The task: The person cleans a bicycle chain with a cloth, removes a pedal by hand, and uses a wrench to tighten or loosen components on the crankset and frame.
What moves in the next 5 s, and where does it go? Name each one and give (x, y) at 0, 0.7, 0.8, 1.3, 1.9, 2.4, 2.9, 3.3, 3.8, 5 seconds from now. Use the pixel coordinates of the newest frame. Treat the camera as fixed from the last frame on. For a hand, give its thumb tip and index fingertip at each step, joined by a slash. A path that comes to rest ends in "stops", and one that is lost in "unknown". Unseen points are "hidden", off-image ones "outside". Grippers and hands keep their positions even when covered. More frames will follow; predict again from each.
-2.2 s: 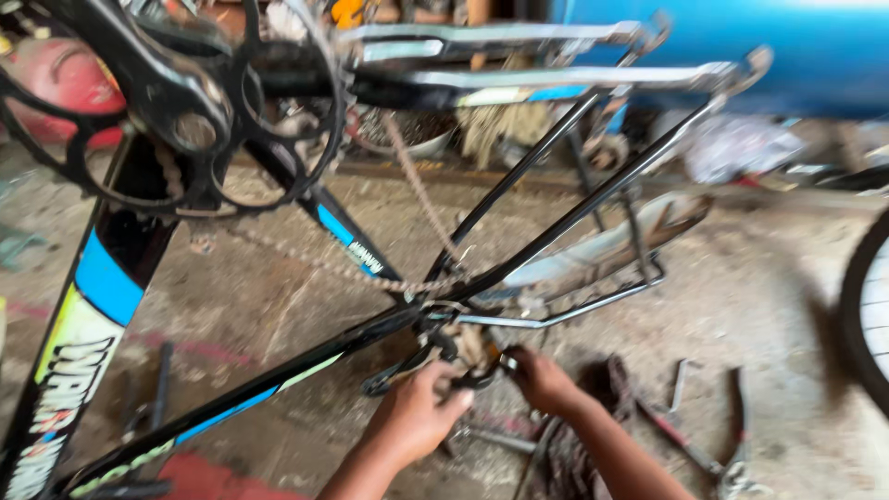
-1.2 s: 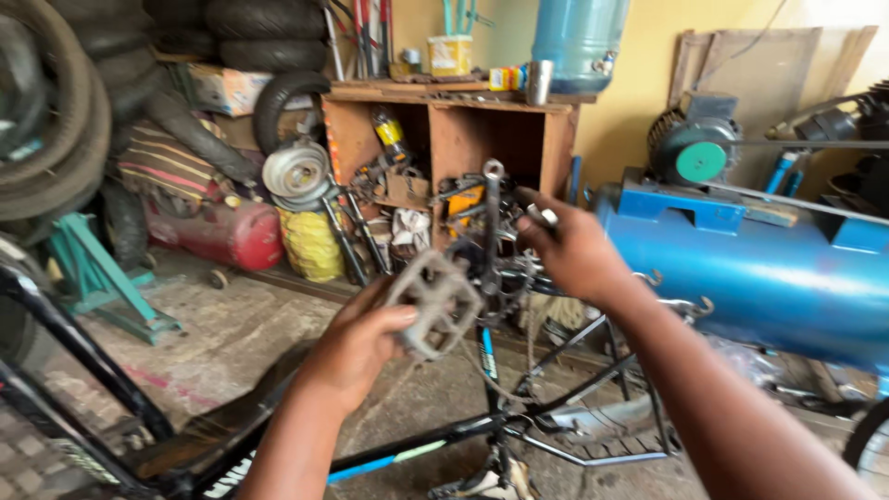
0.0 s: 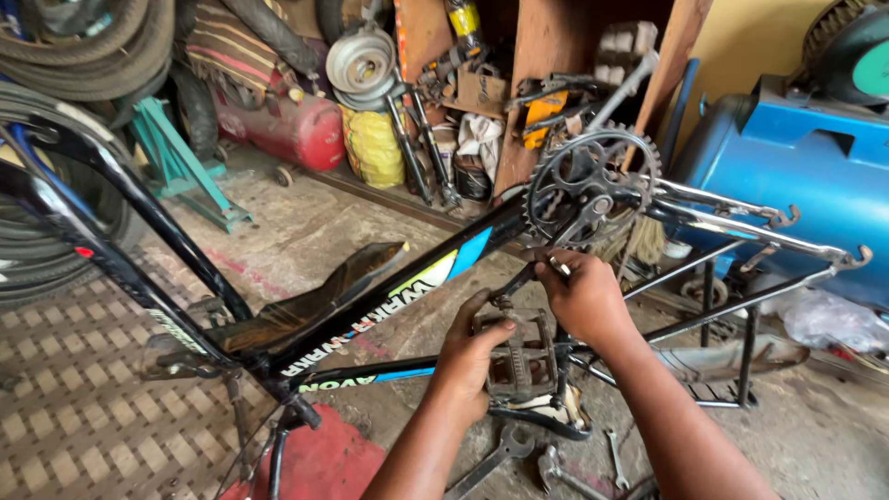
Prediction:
grey bicycle pedal with orange reflector: (518, 354) (551, 372) (551, 369) (571, 378) (580, 375) (580, 373) (589, 365) stops
silver open-ended wrench: (558, 265) (567, 281) (572, 281) (570, 288) (578, 289) (579, 290) (641, 312) (633, 323) (600, 306) hidden
left hand: (509, 326)/(493, 290) (542, 343)/(525, 310) (545, 342)/(527, 306) (559, 343)/(536, 309) (565, 337)/(541, 304) (565, 335)/(542, 303) (571, 335)/(551, 308) (577, 331)/(555, 309) (575, 327)/(561, 312) (578, 329)/(564, 310)
right hand: (538, 268)/(529, 255) (561, 284)/(545, 268) (567, 284)/(549, 268) (570, 291)/(550, 268) (572, 294)/(553, 270) (564, 292)/(554, 269) (628, 284)/(646, 294) (654, 320)/(654, 317) (611, 314)/(609, 310) (615, 276)/(584, 286)

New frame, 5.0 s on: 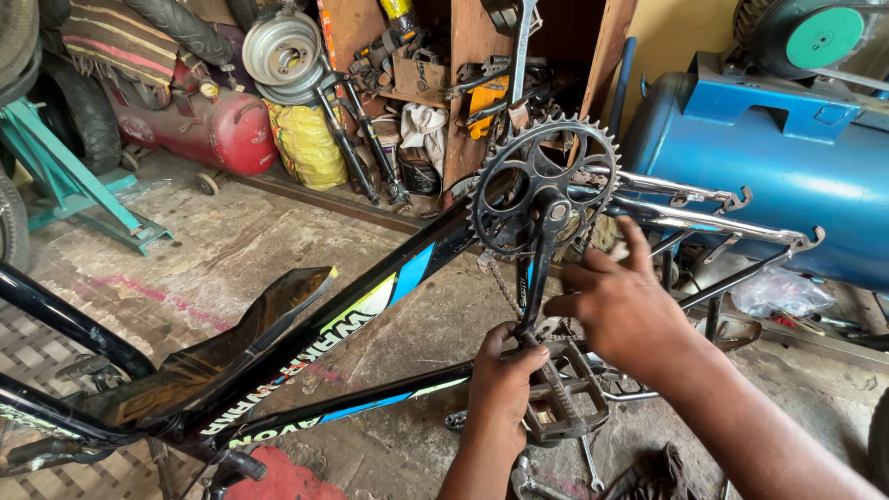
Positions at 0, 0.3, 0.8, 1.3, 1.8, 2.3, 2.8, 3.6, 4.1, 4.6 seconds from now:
grey bicycle pedal with orange reflector: (561, 393) (563, 408) (561, 400) (557, 391) (560, 395) (563, 391) (573, 387) (583, 372) (574, 378) (575, 377)
silver open-ended wrench: hidden hidden (564, 339) (566, 318) (517, 324) (538, 318) (605, 347) (586, 308) (538, 385) (503, 356)
left hand: (544, 351)/(527, 327) (542, 353)/(526, 326) (542, 355)/(523, 330) (538, 348)/(521, 322) (539, 348)/(523, 323) (547, 348)/(529, 322) (533, 328)/(538, 339) (551, 327)/(565, 320) (546, 327)/(562, 322) (546, 331)/(558, 322)
right hand: (581, 291)/(547, 303) (543, 336)/(540, 336) (601, 324)/(593, 333) (606, 301)/(590, 298) (548, 316)/(548, 310) (571, 294)/(536, 294) (618, 331)/(609, 330) (600, 275)/(608, 291) (537, 417)/(543, 402) (483, 408)/(488, 387)

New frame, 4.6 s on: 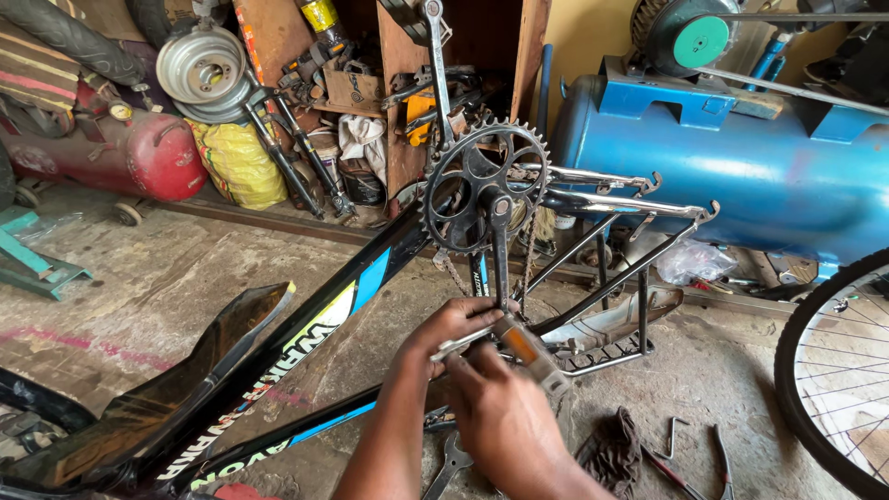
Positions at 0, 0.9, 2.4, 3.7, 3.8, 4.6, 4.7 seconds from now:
silver open-ended wrench: (464, 342) hidden (467, 363) (465, 342) (462, 337) (477, 377) (465, 350)
right hand: (451, 393)/(453, 373) (538, 390)/(532, 383) (424, 420)/(438, 391) (431, 384)/(451, 376) (433, 367)/(456, 336) (465, 419)/(461, 403) (441, 400)/(439, 385)

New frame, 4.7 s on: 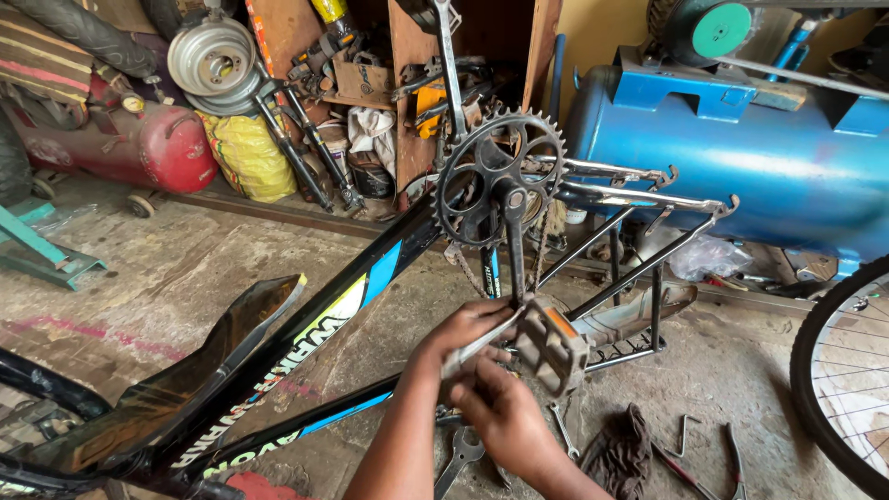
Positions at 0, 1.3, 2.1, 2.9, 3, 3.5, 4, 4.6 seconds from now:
grey bicycle pedal with orange reflector: (553, 347) (527, 351) (541, 366) (545, 357) (544, 355) (488, 371) (417, 355) (430, 364)
silver open-ended wrench: (479, 344) (550, 328) (528, 298) (517, 286) (516, 285) (508, 277) (430, 289) (418, 307)
left hand: (505, 310)/(519, 303) (490, 313)/(503, 311) (544, 312)/(529, 306) (531, 330)/(525, 294) (527, 329)/(522, 302) (489, 352)/(464, 312) (419, 338)/(402, 300) (418, 325)/(408, 311)
right hand: (455, 394)/(453, 380) (579, 334)/(572, 328) (547, 282)/(551, 281) (524, 364)/(514, 350) (533, 377)/(523, 365) (542, 276)/(540, 263) (460, 284)/(455, 265) (438, 305)/(451, 301)

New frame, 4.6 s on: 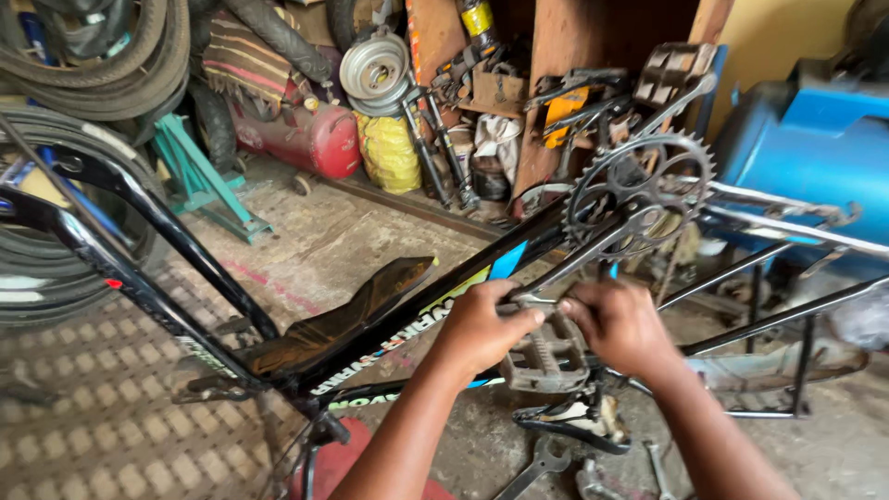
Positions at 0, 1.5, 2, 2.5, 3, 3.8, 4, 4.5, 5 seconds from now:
grey bicycle pedal with orange reflector: (545, 353) (583, 381) (578, 373) (576, 376) (579, 374) (594, 383) (601, 376) (599, 372) (552, 345)
silver open-ended wrench: (539, 300) (632, 312) (638, 308) (633, 309) (637, 312) (648, 320) (653, 317) (667, 305) (728, 380)
black chainring and crank arms: (639, 199) (637, 198) (637, 197) (638, 198) (631, 197) (649, 201) (652, 198) (642, 194) (654, 188)
metal-handled hammer: (593, 483) hidden (842, 292) outside outside (715, 482) (717, 493) stops
dark brown cloth: (748, 495) (748, 495) (803, 390) outside outside outside outside hidden hidden
left hand: (540, 315)/(530, 302) (620, 311)/(604, 323) (621, 311)/(589, 321) (620, 311)/(588, 314) (620, 314)/(589, 311) (630, 284)/(623, 318) (613, 265)/(626, 315) (606, 261)/(614, 314) (564, 241)/(569, 271)
right hand: (560, 301)/(572, 301) (605, 473)/(607, 455) (792, 346)/(780, 305) (738, 300)/(731, 255) (755, 263)/(757, 263) (697, 499)/(690, 483) (695, 458)/(698, 430) (720, 289)/(700, 303) (705, 373)/(712, 370)

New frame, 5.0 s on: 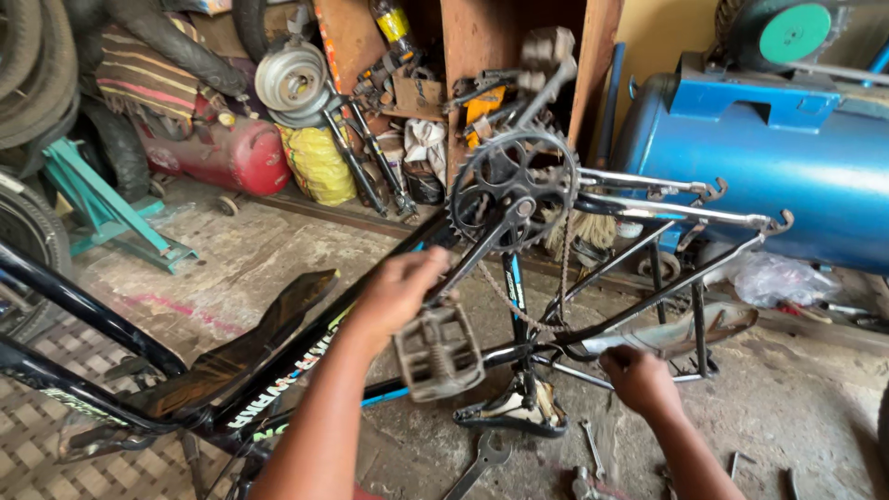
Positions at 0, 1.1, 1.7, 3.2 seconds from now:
silver open-ended wrench: (620, 360) (351, 324) outside hidden
left hand: (437, 249)/(451, 278) outside outside outside
right hand: (599, 356)/(606, 352) (348, 338)/(360, 320) outside outside

